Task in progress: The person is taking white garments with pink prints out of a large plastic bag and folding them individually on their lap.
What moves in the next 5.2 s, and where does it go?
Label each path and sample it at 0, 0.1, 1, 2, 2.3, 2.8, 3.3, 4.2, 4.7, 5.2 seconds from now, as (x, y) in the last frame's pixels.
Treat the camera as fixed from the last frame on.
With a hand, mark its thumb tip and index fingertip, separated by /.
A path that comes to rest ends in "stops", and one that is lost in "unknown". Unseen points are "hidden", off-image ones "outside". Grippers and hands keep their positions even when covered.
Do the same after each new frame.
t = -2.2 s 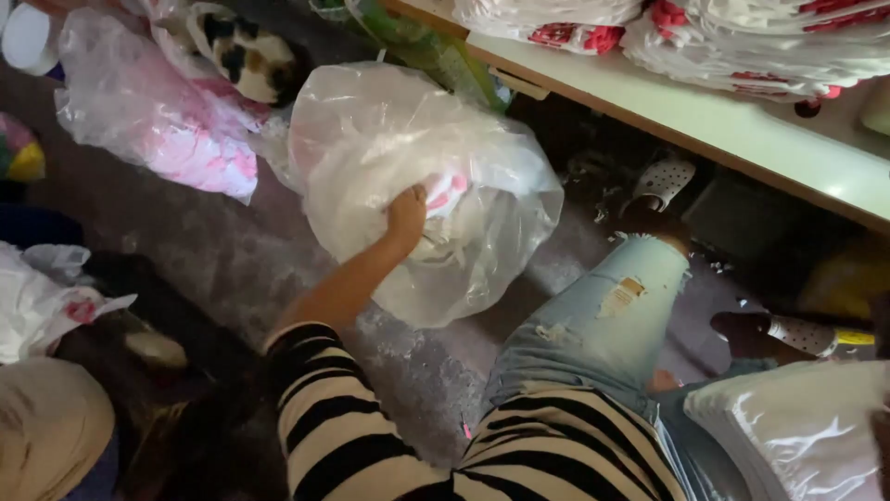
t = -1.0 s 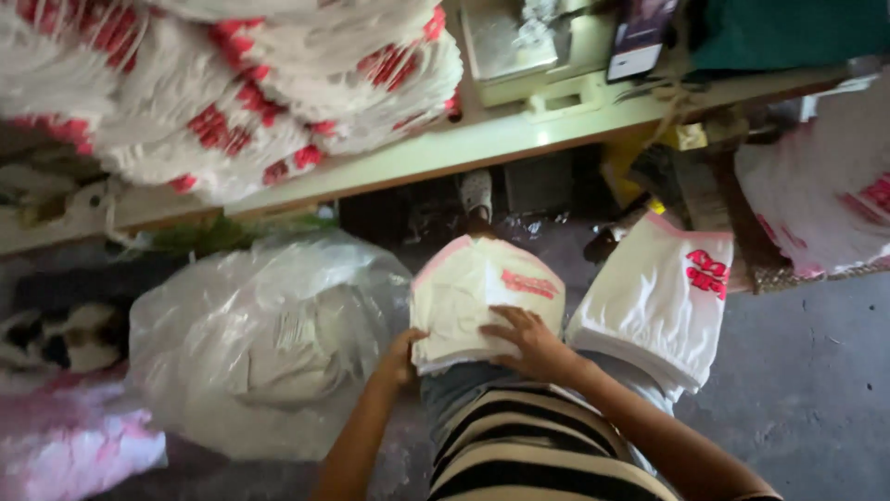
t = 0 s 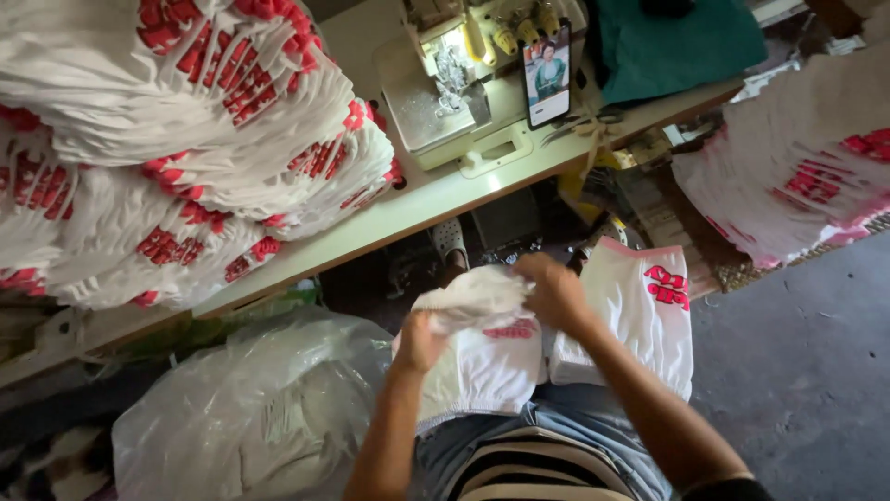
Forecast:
white underwear with pink print: (476, 298) (517, 284) (553, 353) (484, 421) (571, 299) (796, 339) (760, 256) (616, 323) stops
white underwear with pink print: (480, 362) (480, 362) (480, 362) (480, 362) (480, 362) (480, 362) (480, 362) (471, 340) (453, 339) (541, 358)
left hand: (444, 314)/(443, 299) (469, 288)/(479, 283) (518, 355)/(507, 356) (533, 355)/(481, 346) (525, 323)/(512, 327) (628, 298)/(615, 293) (583, 342)/(587, 341) (462, 412)/(459, 400) (421, 358)/(407, 329) (451, 291)/(458, 290)
right hand: (513, 305)/(504, 283) (527, 312)/(517, 291) (605, 359)/(587, 348) (652, 313)/(629, 316) (768, 350)/(750, 354) (789, 336)/(792, 329) (715, 374)/(705, 373) (477, 410)/(475, 400) (455, 343)/(460, 336) (546, 333)/(541, 301)

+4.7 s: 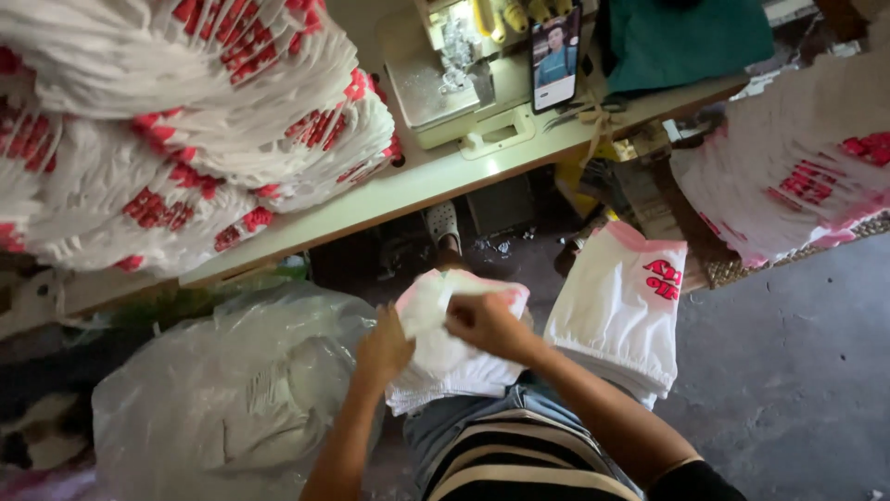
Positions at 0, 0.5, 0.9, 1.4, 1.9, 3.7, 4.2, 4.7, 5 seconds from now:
white underwear with pink print: (448, 323) (535, 345) (549, 155) (533, 313) (609, 286) (647, 284) stops
white underwear with pink print: hidden hidden (466, 341) (466, 341) (466, 341) (468, 317) (481, 279) (517, 346) (511, 271)
left hand: (413, 341)/(400, 312) (448, 274)/(455, 274) (471, 271)/(450, 260) (498, 317)/(484, 321) (550, 339)/(524, 331) (452, 378)/(446, 375) (448, 273)/(468, 263) (460, 319)/(454, 332) (457, 277)/(426, 272)
right hand: (449, 328)/(454, 321) (540, 322)/(536, 290) (578, 323)/(566, 277) (566, 330)/(557, 292) (725, 379)/(708, 356) (461, 386)/(464, 375) (505, 278)/(499, 250) (563, 343)/(538, 308) (568, 283)/(573, 252)

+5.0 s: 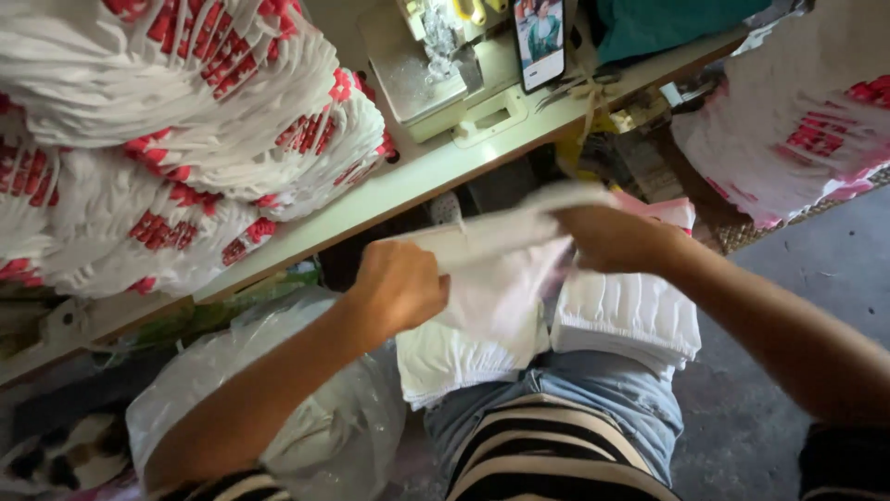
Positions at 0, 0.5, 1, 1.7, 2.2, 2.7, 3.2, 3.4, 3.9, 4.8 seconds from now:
white underwear with pink print: (494, 271) (501, 324) (603, 263) (786, 156) (665, 228) (629, 246) stops
white underwear with pink print: (456, 352) (456, 352) (456, 352) (456, 352) (456, 352) (477, 301) (463, 300) (443, 301) (510, 342) (485, 299)
left hand: (449, 277)/(419, 274) (498, 304)/(461, 314) (501, 345)/(488, 331) (606, 282)/(607, 278) (549, 335)/(551, 325) (454, 386)/(451, 369) (444, 362)/(445, 351) (414, 326)/(404, 297) (437, 264)/(472, 278) (459, 317)/(441, 314)
right hand: (562, 273)/(566, 240) (566, 271)/(557, 290) (779, 360)/(746, 325) (802, 301)/(797, 308) (708, 362)/(683, 346) (481, 372)/(471, 363) (460, 361)/(466, 355) (449, 312)/(450, 302) (560, 355)/(512, 330) (531, 301)/(496, 274)

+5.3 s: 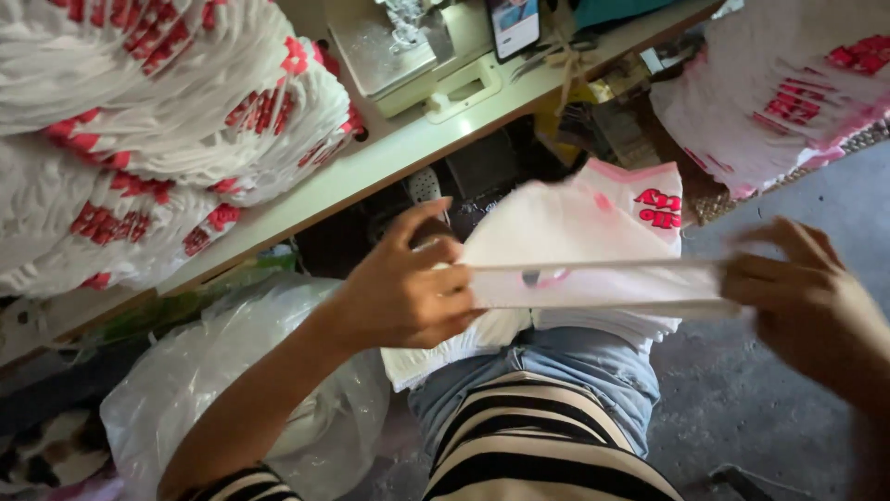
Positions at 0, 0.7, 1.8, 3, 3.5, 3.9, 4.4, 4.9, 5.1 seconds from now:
white underwear with pink print: (577, 257) (723, 174) (625, 220) (621, 238) stops
white underwear with pink print: (442, 349) (442, 349) (442, 349) (467, 274) (447, 284) (442, 267) (443, 360) (494, 152) (462, 226)
left hand: (492, 312)/(475, 308) (612, 240)/(615, 229) (642, 325)/(667, 315) (447, 361)/(450, 343) (431, 332)/(429, 325) (410, 282)/(418, 252) (436, 317)/(425, 337) (400, 250)/(375, 254) (408, 274)/(380, 276)
right hand: (758, 295)/(734, 309) (833, 265)/(826, 275) (643, 252)/(617, 244) (472, 348)/(465, 342) (446, 333)/(452, 322) (464, 245)/(459, 231) (524, 290)/(518, 261) (526, 203)/(538, 199) (529, 260)/(530, 236)

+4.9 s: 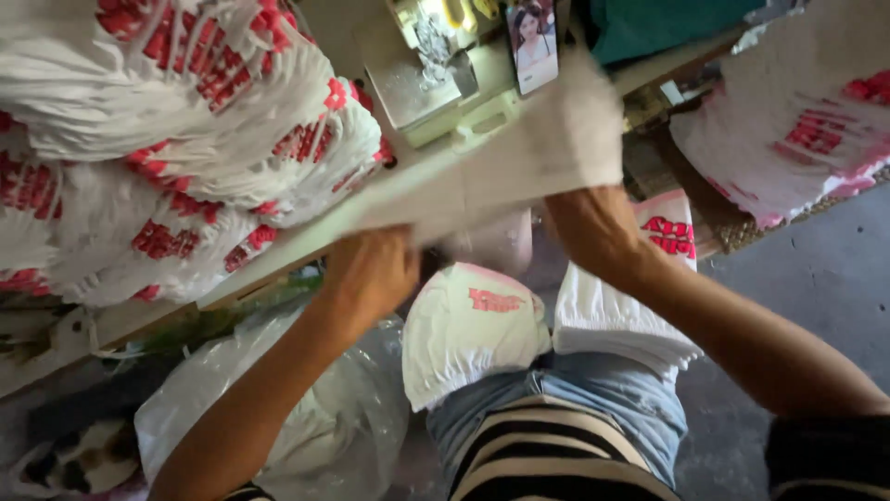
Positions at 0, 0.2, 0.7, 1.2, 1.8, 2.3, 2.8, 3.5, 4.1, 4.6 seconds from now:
white underwear with pink print: (508, 167) (476, 235) (586, 247) (677, 367) (656, 237) (640, 251) stops
left hand: (419, 259)/(396, 263) (425, 282)/(400, 283) (516, 318)/(493, 313) (600, 287)/(604, 278) (580, 305)/(580, 298) (600, 329)/(598, 302) (673, 343)/(682, 323) (689, 330)/(709, 318) (693, 340)/(704, 329) (677, 341)/(698, 325)
right hand: (541, 218)/(553, 214) (543, 273)/(545, 250) (688, 269)/(676, 287) (806, 325)/(802, 291) (713, 324)/(709, 324) (720, 342)/(691, 331) (696, 248)/(679, 230) (704, 368)/(702, 345) (711, 374)/(700, 340) (704, 371)/(691, 336)

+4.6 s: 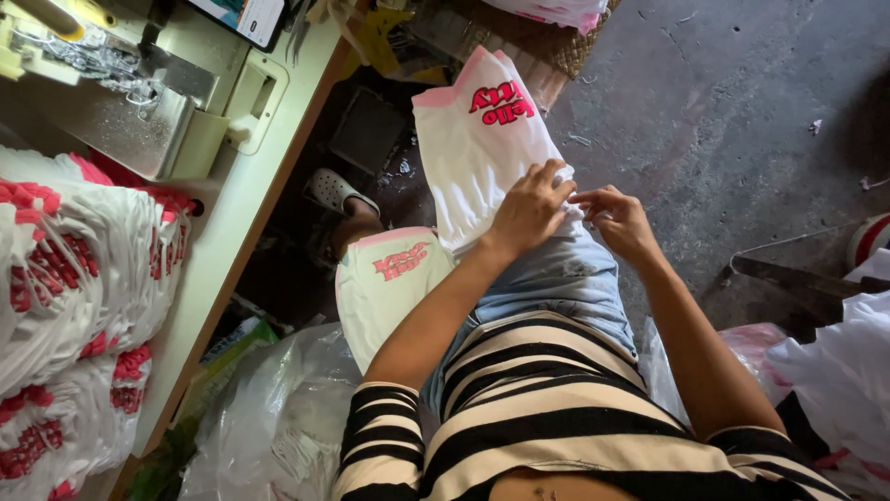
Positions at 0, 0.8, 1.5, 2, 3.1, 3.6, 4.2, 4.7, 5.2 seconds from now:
white underwear with pink print: (391, 280) (391, 280) (391, 280) (391, 280) (391, 280) (395, 274) (381, 212) (334, 113) (371, 269)
left hand: (565, 212)/(571, 189) (566, 201)/(581, 181) (574, 207)/(580, 184) (579, 200)/(582, 187) (421, 358)/(402, 360) (383, 364)/(388, 359) (308, 287)/(310, 240) (305, 320)/(291, 331) (285, 369)/(275, 376)
right hand: (602, 222)/(575, 198) (610, 223)/(583, 198) (601, 231)/(580, 203) (598, 240)/(579, 218) (437, 287)/(412, 280) (414, 352)/(399, 339) (360, 213)/(342, 196) (397, 183)/(383, 169) (392, 283)/(364, 265)

